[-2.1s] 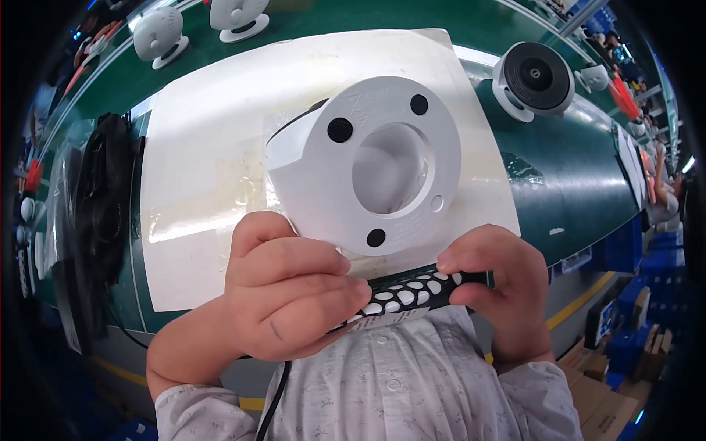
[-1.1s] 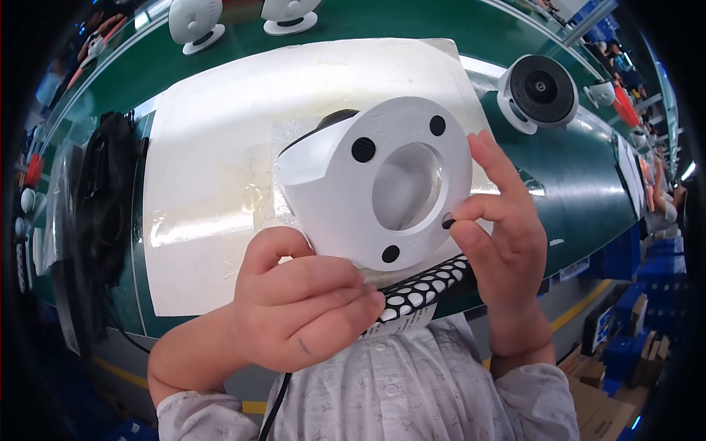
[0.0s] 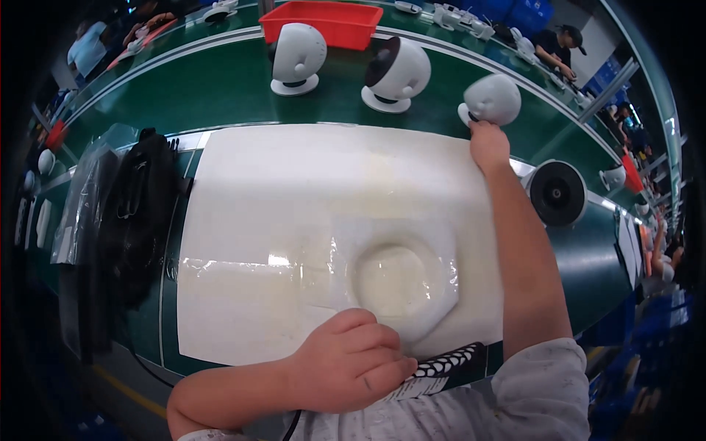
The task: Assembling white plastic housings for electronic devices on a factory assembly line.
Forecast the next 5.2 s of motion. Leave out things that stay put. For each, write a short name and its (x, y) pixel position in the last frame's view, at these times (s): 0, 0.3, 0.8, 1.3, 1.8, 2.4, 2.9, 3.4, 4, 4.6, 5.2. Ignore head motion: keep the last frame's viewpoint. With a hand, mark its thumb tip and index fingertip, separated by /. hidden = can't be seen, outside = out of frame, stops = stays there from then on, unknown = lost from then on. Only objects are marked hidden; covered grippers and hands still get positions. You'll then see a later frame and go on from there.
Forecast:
white desk fan with ring base: (491, 101) (567, 171) stops
white desk fan with ring base: (395, 73) (403, 73) (420, 131) (407, 269) (407, 269) (407, 269) (407, 269) (407, 269) (409, 278) (399, 276) (415, 266)
sheet of black adhesive pads: (439, 368) (437, 359) (431, 370) (413, 367) (413, 364) (411, 358) (416, 361) (407, 355) (423, 359) (426, 356) (422, 351)
round black rubber pad: hidden hidden hidden hidden hidden hidden hidden (468, 369) (460, 248) (462, 245) (469, 227)
round black rubber pad: hidden hidden hidden hidden hidden hidden hidden (488, 367) (468, 211) (413, 272) (423, 244)
round black rubber pad: hidden hidden hidden hidden hidden hidden hidden (534, 373) (503, 155) (444, 145) (443, 329)
left hand: (402, 368)/(410, 364) (397, 364)/(404, 353) (399, 370)/(404, 358) (385, 367)/(390, 358) (373, 367)/(381, 359) (368, 362)/(379, 354) (366, 357)/(368, 347) (369, 359)/(374, 348) (379, 360)/(384, 359) (382, 358)/(388, 355) (392, 353)/(399, 347)
right hand: (477, 129)/(473, 121) (394, 124)/(389, 114) (476, 126)/(470, 118) (529, 295)/(510, 257) (459, 366)/(477, 315) (462, 349)/(476, 334) (463, 366)/(508, 363) (461, 367)/(534, 372) (472, 253)/(500, 147) (429, 275)/(444, 142) (441, 335)/(460, 316)

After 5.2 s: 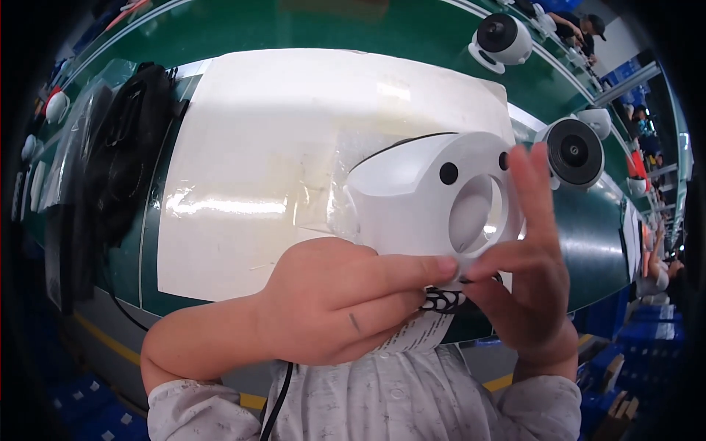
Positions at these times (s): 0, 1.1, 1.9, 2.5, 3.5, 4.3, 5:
white desk fan with ring base: (432, 204) (456, 204) (450, 206) (480, 30) (514, 57) stops
white desk fan with ring base: (501, 42) (501, 42) (501, 42) (501, 42) (562, 82) (394, 173) (394, 173)
sheet of black adhesive pads: (437, 305) (422, 308) (433, 303) (442, 311) (397, 297) (395, 300) (399, 290)
round black rubber pad: (504, 161) (494, 154) (488, 161) hidden hidden hidden hidden
round black rubber pad: (449, 173) (427, 165) (420, 175) hidden hidden hidden hidden
round black rubber pad: (464, 280) (444, 269) (437, 275) hidden hidden hidden hidden
left hand: (400, 304)/(410, 297) (398, 313)/(387, 299) (390, 304)/(389, 295) (385, 318)/(391, 306) (338, 299)/(341, 277) (335, 299)/(340, 285) (344, 300)/(351, 274)
right hand: (463, 286)/(485, 267) (456, 309)/(478, 292) (486, 283)/(506, 251) (466, 65)/(467, 54) (538, 95)/(549, 93) (478, 176)/(466, 150) (460, 293)/(483, 278)

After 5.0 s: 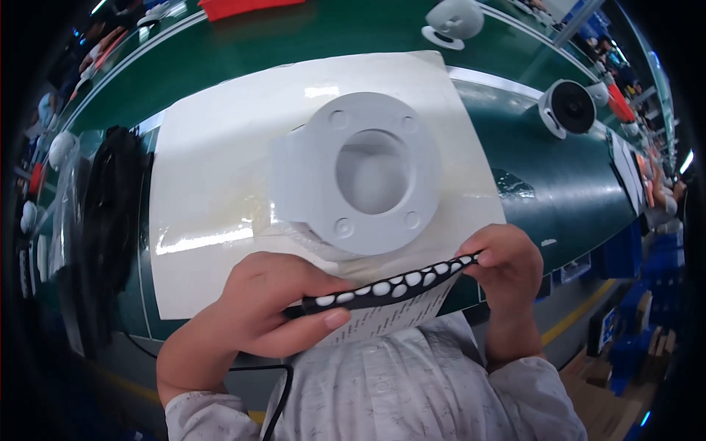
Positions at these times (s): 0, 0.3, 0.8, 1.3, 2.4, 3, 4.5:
sheet of black adhesive pads: (392, 290) (380, 296) (372, 306) (358, 313) (389, 283) stops
round black rubber pad: hidden (507, 294) (404, 251) (465, 294) (467, 72) (371, 25) (360, 225)
round black rubber pad: hidden hidden hidden hidden (387, 100) (346, 126) (354, 116)
round black rubber pad: hidden hidden hidden hidden (398, 133) hidden (415, 122)
left hand: (338, 312)/(339, 286) (353, 316)/(339, 296) (358, 346)/(341, 313) (361, 335)/(328, 315) (343, 287)/(336, 270) (346, 284)/(342, 261) (348, 283)/(333, 264)
right hand: (458, 278)/(477, 258) (434, 338)/(466, 299) (389, 301)/(391, 265) (382, 327)/(402, 312) (437, 163)/(458, 30) (376, 129)/(369, 18) (488, 261)/(475, 172)

